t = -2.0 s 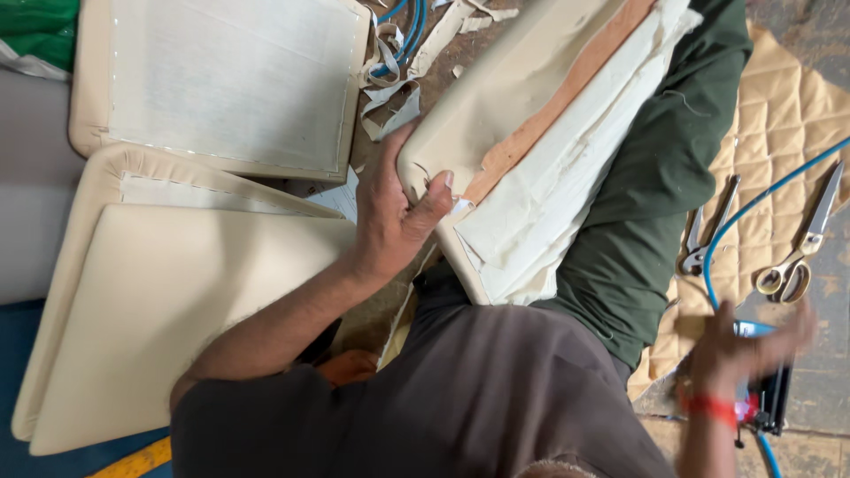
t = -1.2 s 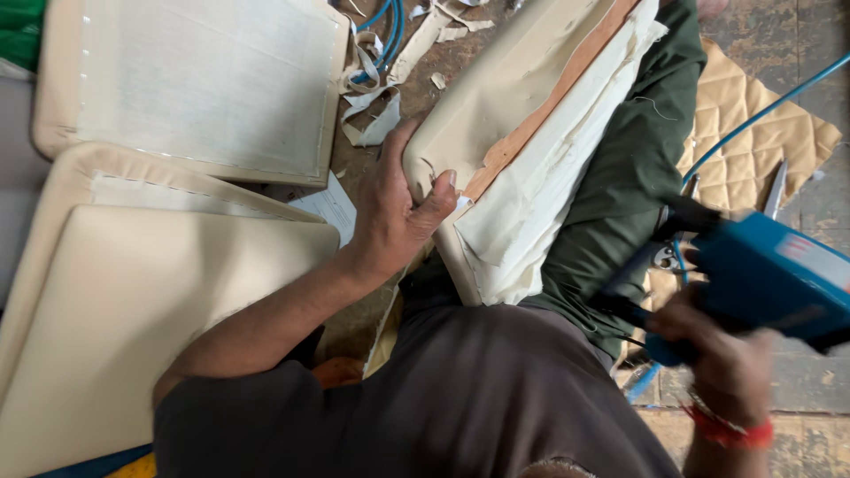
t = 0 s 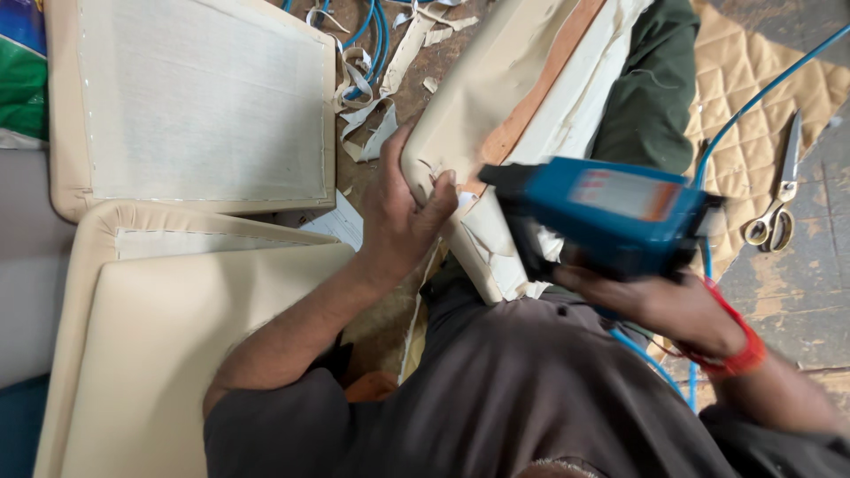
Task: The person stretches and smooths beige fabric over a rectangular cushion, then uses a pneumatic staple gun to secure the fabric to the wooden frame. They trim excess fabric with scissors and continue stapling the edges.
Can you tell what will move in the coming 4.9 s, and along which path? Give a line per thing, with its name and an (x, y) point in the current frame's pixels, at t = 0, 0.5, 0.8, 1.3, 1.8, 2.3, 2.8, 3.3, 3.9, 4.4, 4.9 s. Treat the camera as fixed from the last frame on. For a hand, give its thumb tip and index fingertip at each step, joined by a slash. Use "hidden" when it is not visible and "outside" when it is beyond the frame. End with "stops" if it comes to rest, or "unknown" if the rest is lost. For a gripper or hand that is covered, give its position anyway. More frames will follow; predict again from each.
blue pneumatic staple gun: (604, 223) (753, 277) (743, 276) stops
beige cushion with loose fabric and exposed wood: (518, 133) (524, 138) (539, 132) (540, 122) (538, 121) (539, 118) (550, 95) (547, 76) (560, 42) (590, 90) (573, 107)
left hand: (452, 178)/(417, 126) (449, 185)/(414, 125) (460, 186)/(424, 121) (471, 181)/(431, 115) (469, 184)/(429, 119) (468, 182)/(429, 114) (471, 178)/(434, 108) (486, 63)/(496, 39) (518, 52)/outside (495, 149)/(452, 73) (484, 160)/(450, 125)
right hand: (599, 286)/(600, 263) (720, 286)/(778, 268) (675, 219)/(683, 207) (502, 150)/(484, 135) (493, 148)/(493, 129) (488, 152)/(476, 142) (472, 176)/(480, 146) (491, 189)/(489, 176) (510, 212)/(502, 201) (490, 197)/(495, 176) (538, 196)/(547, 173)

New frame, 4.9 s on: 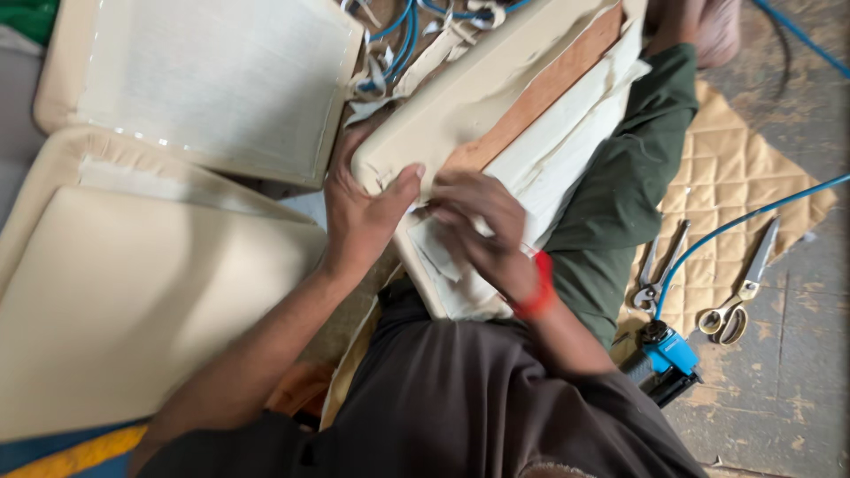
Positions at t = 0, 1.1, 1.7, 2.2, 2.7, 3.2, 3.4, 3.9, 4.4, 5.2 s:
blue pneumatic staple gun: (663, 360) (673, 283) (538, 219) (534, 225) (541, 222) (633, 278) (692, 317) (684, 353) stops
beige cushion with loose fabric and exposed wood: (507, 146) (500, 164) (496, 156) (495, 155) (501, 158) (514, 166) (526, 176) (529, 183) (518, 187) (556, 149)
left hand: (417, 169)/(394, 128) (442, 184)/(408, 132) (445, 186)/(408, 128) (444, 184)/(411, 127) (450, 190)/(415, 130) (450, 185)/(423, 134) (459, 195)/(425, 141) (459, 209)/(425, 154) (450, 220)/(423, 160) (488, 186)/(488, 127)
right hand: (464, 217)/(473, 198) (601, 323)/(606, 292) (497, 269)/(505, 247) (493, 281)/(493, 237) (505, 279)/(503, 236) (587, 316)/(602, 296) (660, 353)/(732, 325) (665, 324)/(684, 317) (493, 177)/(502, 149) (510, 167)/(509, 178)

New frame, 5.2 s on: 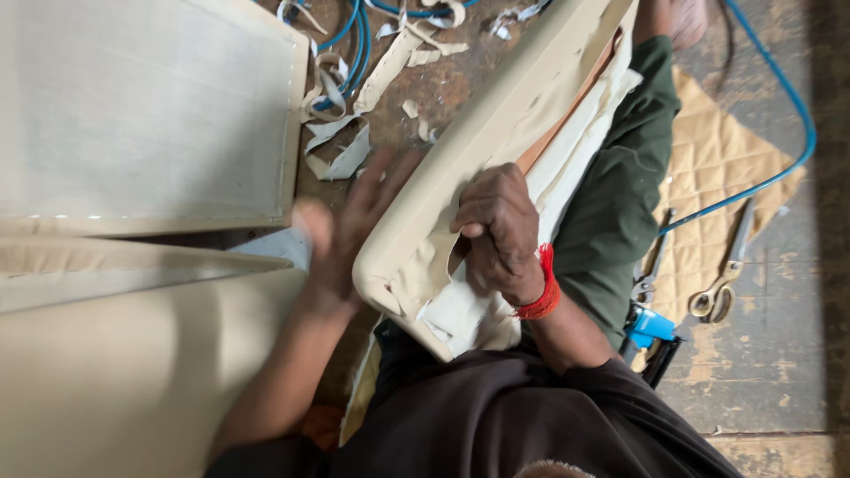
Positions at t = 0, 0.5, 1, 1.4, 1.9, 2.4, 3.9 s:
blue pneumatic staple gun: (649, 339) (649, 339) (649, 339) (649, 339) (636, 349) (704, 371) (535, 219)
beige cushion with loose fabric and exposed wood: (502, 179) (520, 156) (513, 168) (515, 181) (499, 189) (486, 197) (520, 184)
left hand: (441, 220)/(433, 159) (502, 82)/(520, 64) (458, 167)/(458, 79) (445, 184)/(453, 63) (444, 183)/(435, 53) (442, 189)/(431, 55) (411, 157)/(476, 59)
right hand: (457, 209)/(458, 216) (472, 244)/(467, 231) (440, 207)/(446, 201) (443, 217)/(451, 203) (609, 378)/(639, 356) (674, 367)/(681, 369) (517, 281)/(516, 244)

